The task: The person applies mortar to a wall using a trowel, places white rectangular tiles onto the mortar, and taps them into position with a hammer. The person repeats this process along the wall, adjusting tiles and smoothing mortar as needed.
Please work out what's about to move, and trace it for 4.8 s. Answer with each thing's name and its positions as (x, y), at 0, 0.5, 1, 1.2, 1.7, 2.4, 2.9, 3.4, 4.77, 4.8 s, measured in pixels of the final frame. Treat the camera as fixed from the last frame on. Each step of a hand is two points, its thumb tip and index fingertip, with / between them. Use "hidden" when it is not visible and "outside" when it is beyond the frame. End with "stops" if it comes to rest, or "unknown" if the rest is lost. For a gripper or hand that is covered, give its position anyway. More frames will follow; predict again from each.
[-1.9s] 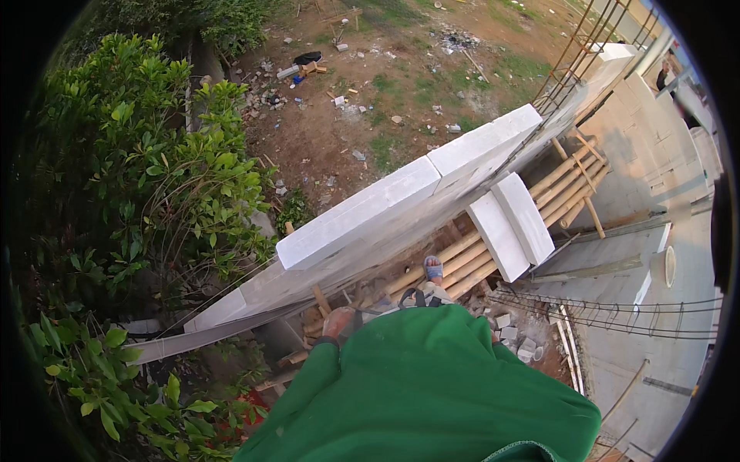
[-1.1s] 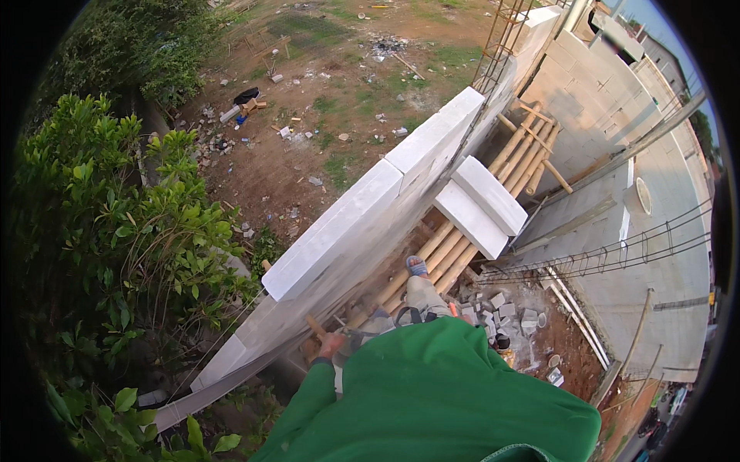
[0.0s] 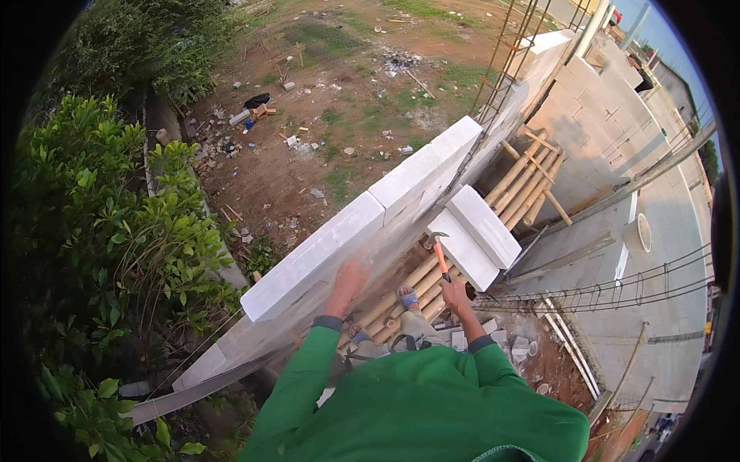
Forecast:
orange-handled hammer: (441, 258) (404, 203) (398, 199) (405, 196) (428, 217) (407, 262) (392, 291) (339, 285) (321, 235) (321, 235)
left hand: (369, 266)/(362, 252) (387, 233)/(379, 204) (379, 227)/(379, 206) (381, 223)/(380, 204) (388, 221)/(383, 209) (382, 348)/(379, 351) (363, 373)/(369, 375) (348, 378)/(349, 381) (346, 357)/(345, 372) (342, 359)/(344, 375)
right hand: (440, 281)/(443, 286) (413, 220)/(420, 223) (413, 217)/(420, 219) (415, 216)/(421, 218) (438, 230)/(444, 231) (439, 275)/(448, 276) (411, 295)/(420, 292) (367, 287)/(371, 277) (405, 298)/(409, 282) (405, 299)/(409, 283)

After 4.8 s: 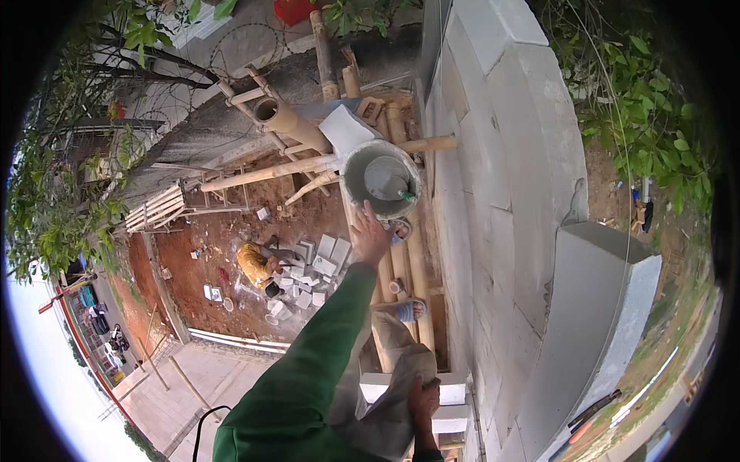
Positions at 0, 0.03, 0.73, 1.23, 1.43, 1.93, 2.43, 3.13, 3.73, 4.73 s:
grey mortar bucket: (382, 179) (382, 179) (393, 166) (392, 288) (384, 387) (383, 384) (416, 390) (467, 174) (369, 127) (254, 127)
green-handled trowel: (400, 189) (400, 189) (400, 189) (400, 189) (439, 295) (453, 286) (417, 275) (439, 183) (467, 185) (471, 125)
left hand: (387, 223)/(363, 207) (385, 217)/(358, 203) (376, 191)/(373, 192) (351, 297)/(332, 307) (322, 397)/(315, 386) (307, 424)/(307, 404) (315, 430)/(308, 405) (370, 123)/(329, 151) (292, 96)/(295, 111) (179, 134)/(196, 137)
right hand: (419, 375)/(432, 382) (418, 375)/(431, 383) (409, 368)/(427, 374) (418, 348)/(440, 334) (411, 380)/(428, 369) (425, 406)/(448, 395) (402, 428)/(416, 414) (434, 326)/(453, 311) (499, 230)/(485, 243) (504, 130)/(513, 132)

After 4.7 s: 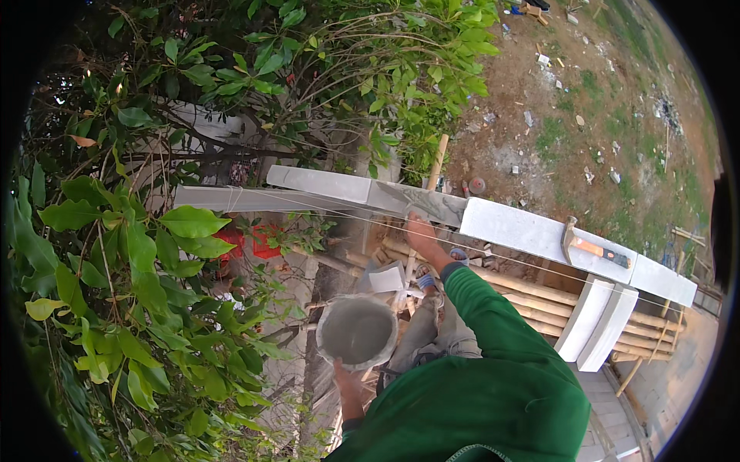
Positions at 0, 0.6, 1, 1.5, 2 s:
grey mortar bucket: (357, 331) (353, 330) (355, 326) (368, 309) (378, 280)
green-handled trowel: (414, 203) (392, 199) (413, 197) (432, 235) (420, 242)
left hand: (340, 359)/(344, 356) (334, 357)/(339, 353) (333, 352)/(342, 350) (346, 334)/(352, 334) (349, 310)/(355, 323)
right hand: (408, 228)/(411, 222) (398, 222)/(398, 216) (411, 221)/(413, 215) (425, 267)/(434, 260) (406, 288)/(404, 277)

